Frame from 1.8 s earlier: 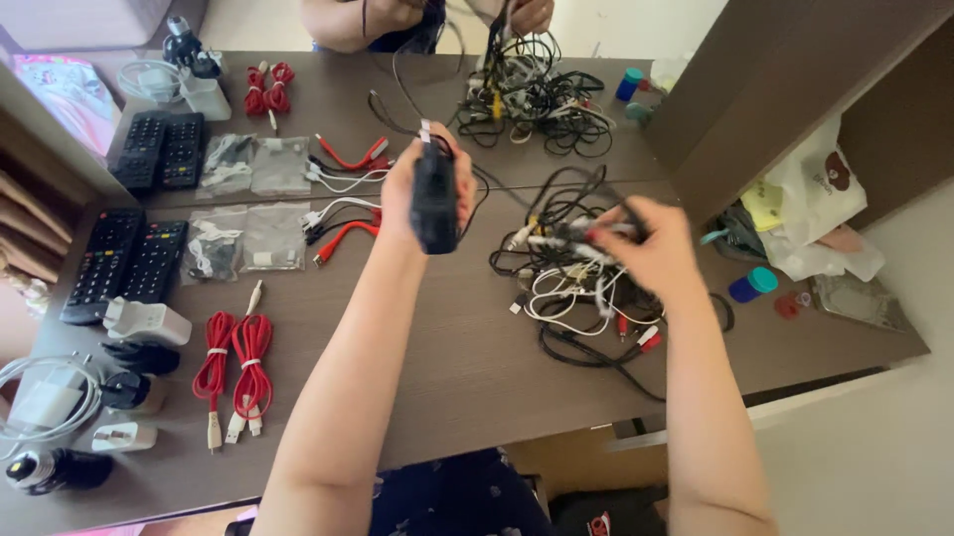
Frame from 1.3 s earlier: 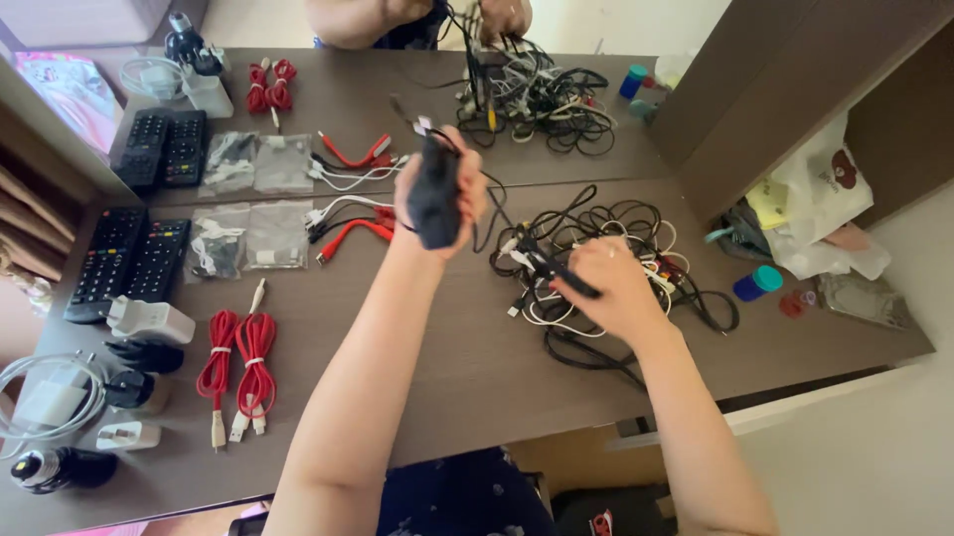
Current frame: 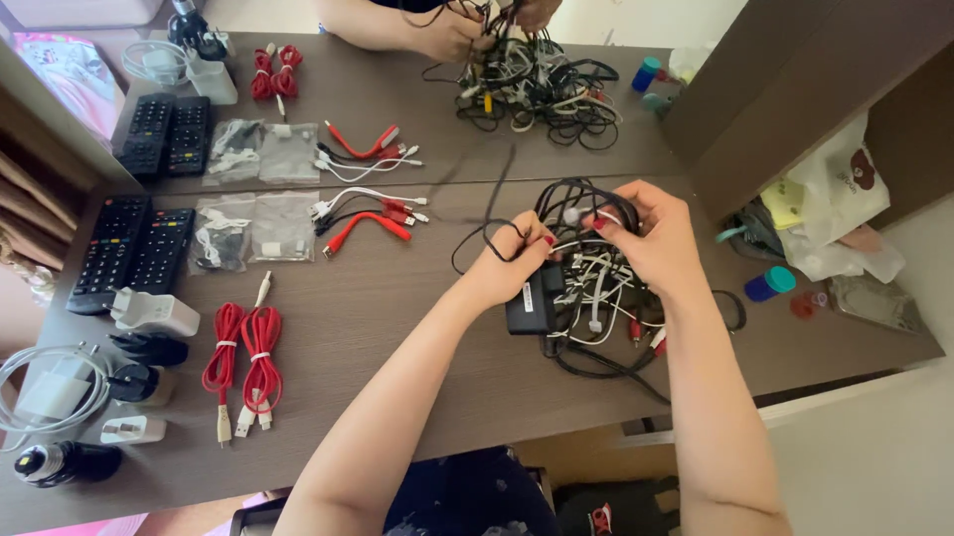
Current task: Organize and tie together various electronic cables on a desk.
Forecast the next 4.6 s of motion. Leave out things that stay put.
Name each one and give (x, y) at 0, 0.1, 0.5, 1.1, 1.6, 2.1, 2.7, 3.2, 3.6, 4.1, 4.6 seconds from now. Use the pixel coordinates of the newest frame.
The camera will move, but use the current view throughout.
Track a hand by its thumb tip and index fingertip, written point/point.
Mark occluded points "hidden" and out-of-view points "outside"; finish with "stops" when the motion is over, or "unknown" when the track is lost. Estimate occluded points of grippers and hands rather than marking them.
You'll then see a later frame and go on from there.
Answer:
black power adapter with cord: (532, 298) (528, 296) (520, 311) (522, 277) (462, 235) (487, 249) (552, 261) (567, 254) (558, 249) (554, 236) (531, 245)
tangled bunch of black and white cables: (608, 280) (606, 278) (604, 274) (604, 287) (604, 283) (603, 281) (602, 284) (609, 282) (609, 279) (616, 283) (626, 293)
left hand: (548, 244)/(535, 249) (542, 240)/(526, 246) (549, 263)/(527, 264) (514, 211)/(520, 208) (443, 158)/(465, 187) (483, 174)/(492, 189) (552, 193)/(561, 215) (549, 205)/(552, 218) (533, 201)/(530, 209) (548, 196)/(558, 206) (541, 176)/(550, 203)
right hand: (601, 223)/(606, 206) (607, 214)/(610, 198) (655, 194)/(667, 181) (605, 232)/(597, 219) (616, 228)/(613, 200) (623, 221)/(617, 208) (620, 245)/(612, 212) (638, 248)/(641, 232) (651, 255)/(660, 253) (666, 243)/(671, 228) (737, 220)/(724, 211)

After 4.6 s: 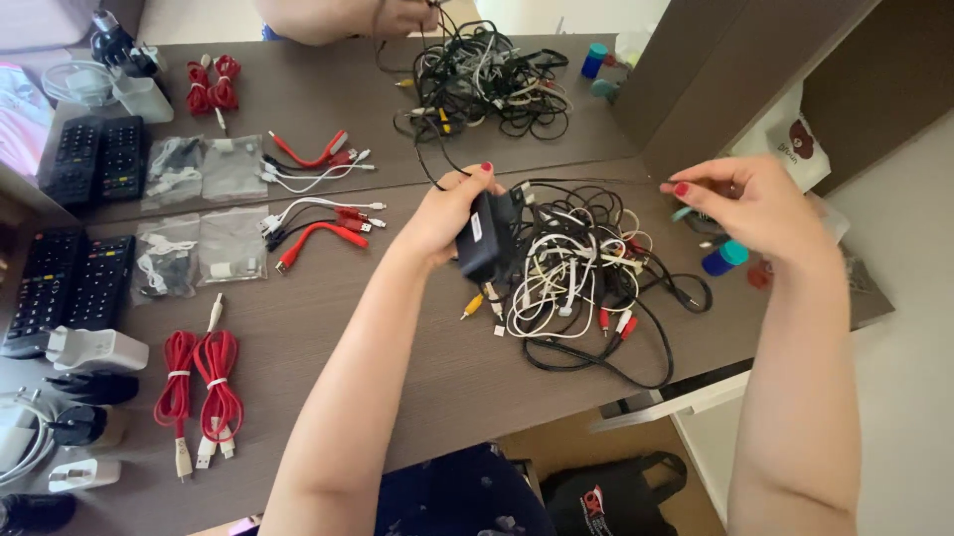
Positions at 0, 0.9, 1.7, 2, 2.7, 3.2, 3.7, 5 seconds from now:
black power adapter with cord: (484, 238) (294, 173) (349, 232) (392, 296) (397, 318) (403, 344) (545, 272) (291, 324)
tangled bunch of black and white cables: (581, 277) (562, 271) (547, 280) stops
left hand: (487, 168)/(499, 194) (257, 95)/(309, 117) (322, 169)/(349, 182) (378, 226)/(393, 246) (367, 249)/(360, 236) (380, 271)/(361, 247) (352, 266)/(286, 229) (309, 334)/(287, 327)
right hand: (678, 196)/(666, 188) (509, 278)/(493, 242) (567, 114)/(557, 118) (720, 67)/(689, 90) (408, 289)/(411, 277) (405, 340)/(385, 288) (593, 241)/(525, 233) (424, 305)/(404, 300)

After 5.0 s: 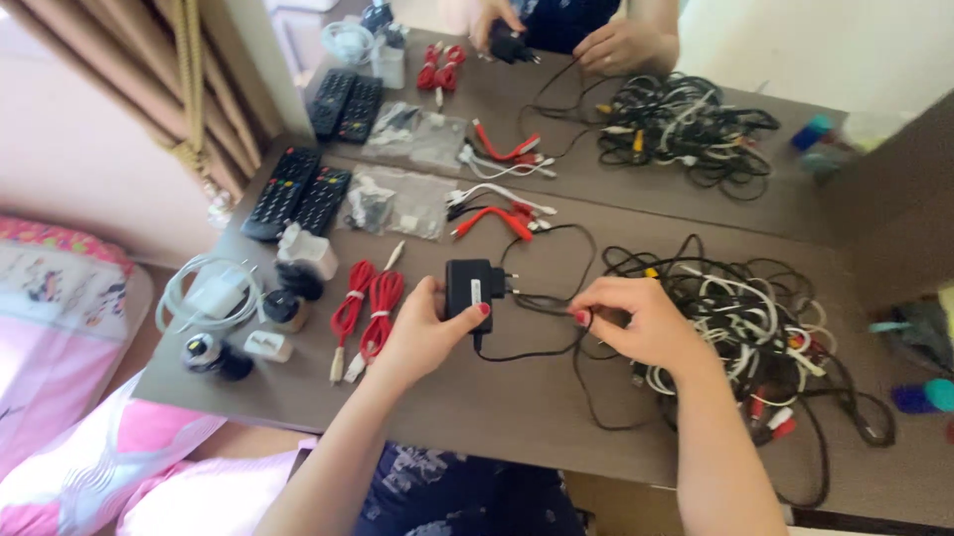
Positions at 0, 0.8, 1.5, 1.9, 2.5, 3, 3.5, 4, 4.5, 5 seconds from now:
black power adapter with cord: (470, 295) (450, 319) (445, 307) (448, 310) (476, 345) (486, 356) (481, 352) (486, 345) (489, 343) (483, 351)
left hand: (482, 309)/(459, 296) (507, 343)/(516, 324) (494, 293)/(504, 301) (515, 316)/(522, 309) (493, 258)/(506, 272) (531, 278)/(543, 290) (537, 280)/(538, 290) (540, 278)/(513, 283) (491, 244)/(489, 277) (514, 258)/(532, 280)
right hand: (591, 321)/(574, 310) (570, 333)/(579, 327) (520, 386)/(515, 373) (508, 373)/(507, 362) (630, 371)/(629, 361) (564, 291)/(575, 284) (548, 269)/(558, 260) (516, 328)/(513, 316) (519, 347)/(527, 340) (561, 337)/(549, 317)

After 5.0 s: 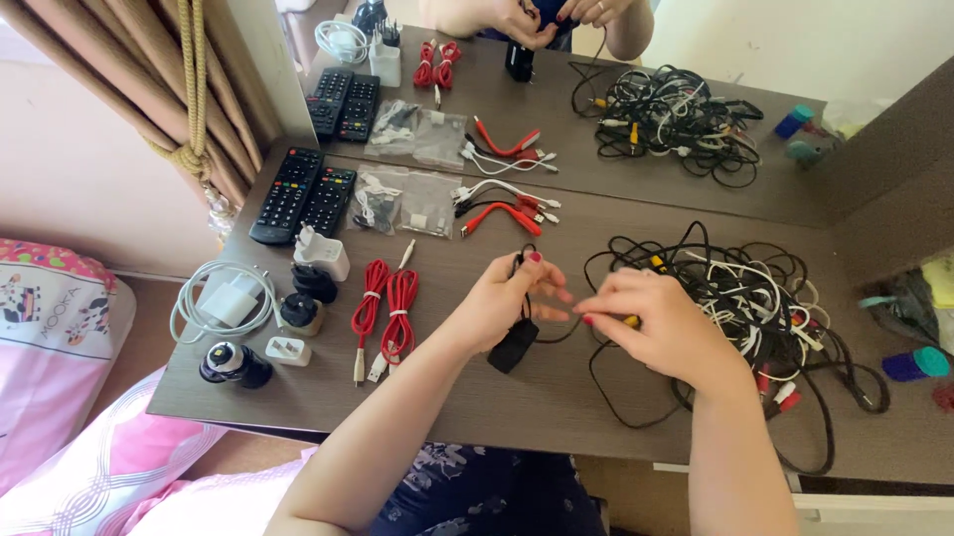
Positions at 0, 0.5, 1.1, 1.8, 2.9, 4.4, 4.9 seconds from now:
black power adapter with cord: (513, 345) (512, 357) (513, 346) (519, 346) (509, 347) (514, 342) (517, 324)
left hand: (536, 253)/(554, 274) (553, 265)/(563, 284) (562, 273)/(518, 281) (532, 256)/(537, 284) (550, 260)/(544, 281) (556, 274)/(531, 271) (503, 235)/(519, 261)
right hand: (593, 327)/(580, 309) (565, 281)/(592, 261) (558, 332)/(554, 315) (534, 312)/(541, 300) (567, 285)/(567, 267) (541, 306)/(545, 295) (564, 334)/(563, 336)

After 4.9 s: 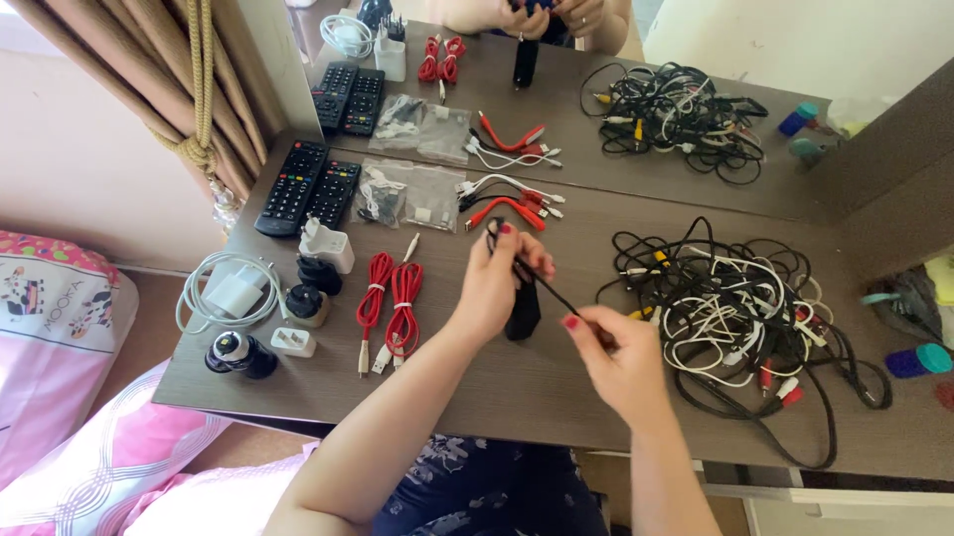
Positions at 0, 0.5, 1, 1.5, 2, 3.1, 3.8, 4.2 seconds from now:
black power adapter with cord: (522, 313) (511, 321) (517, 332) (514, 339) (515, 337) (517, 326) (516, 336) (516, 324)
left hand: (509, 225)/(525, 251) (526, 225)/(536, 236) (548, 250)/(551, 261) (555, 259)/(545, 270) (558, 263)/(531, 268) (534, 232)/(556, 264) (551, 252)/(556, 267) (535, 233)/(527, 261)
right hand: (569, 323)/(568, 325) (593, 318)/(591, 306) (566, 266)/(567, 250) (633, 247)/(628, 233) (540, 304)/(540, 291) (602, 257)/(604, 250) (577, 230)/(577, 226) (627, 290)/(624, 278)

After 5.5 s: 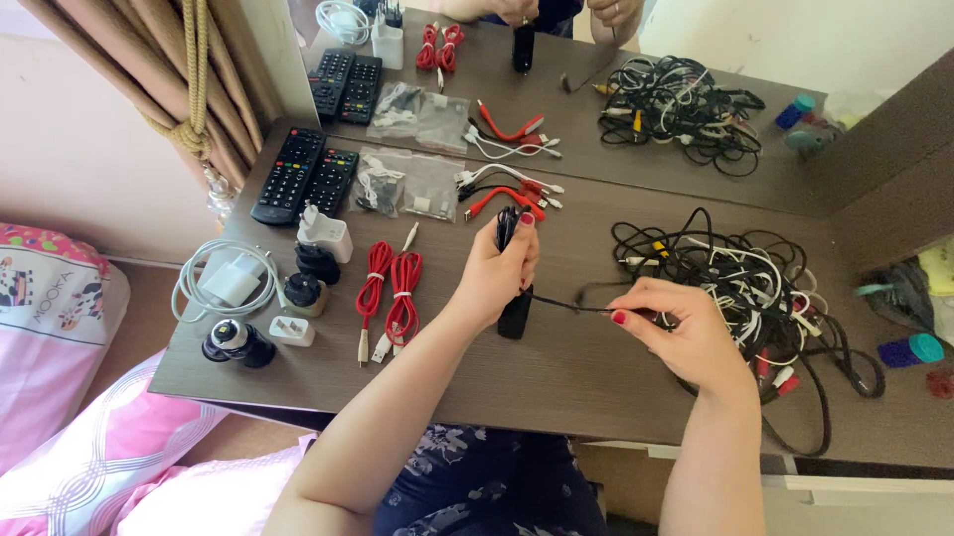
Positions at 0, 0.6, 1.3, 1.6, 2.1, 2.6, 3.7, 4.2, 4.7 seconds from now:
black power adapter with cord: (514, 313) (518, 330) (518, 334) (518, 331) (521, 316) (523, 320) (524, 319) (523, 326) (535, 335)
left hand: (531, 217)/(527, 248) (551, 247)/(558, 260) (568, 265)/(563, 276) (565, 254)/(550, 271) (562, 264)/(535, 262) (547, 242)/(542, 262) (556, 245)/(551, 249) (579, 279)/(550, 287) (603, 308)/(588, 256)
right hand: (617, 320)/(613, 311) (577, 271)/(581, 266) (576, 260)/(594, 252) (617, 272)/(615, 255) (554, 304)/(552, 283) (536, 297)/(535, 285) (563, 255)/(575, 242) (579, 256)/(564, 219) (554, 281)/(576, 240)

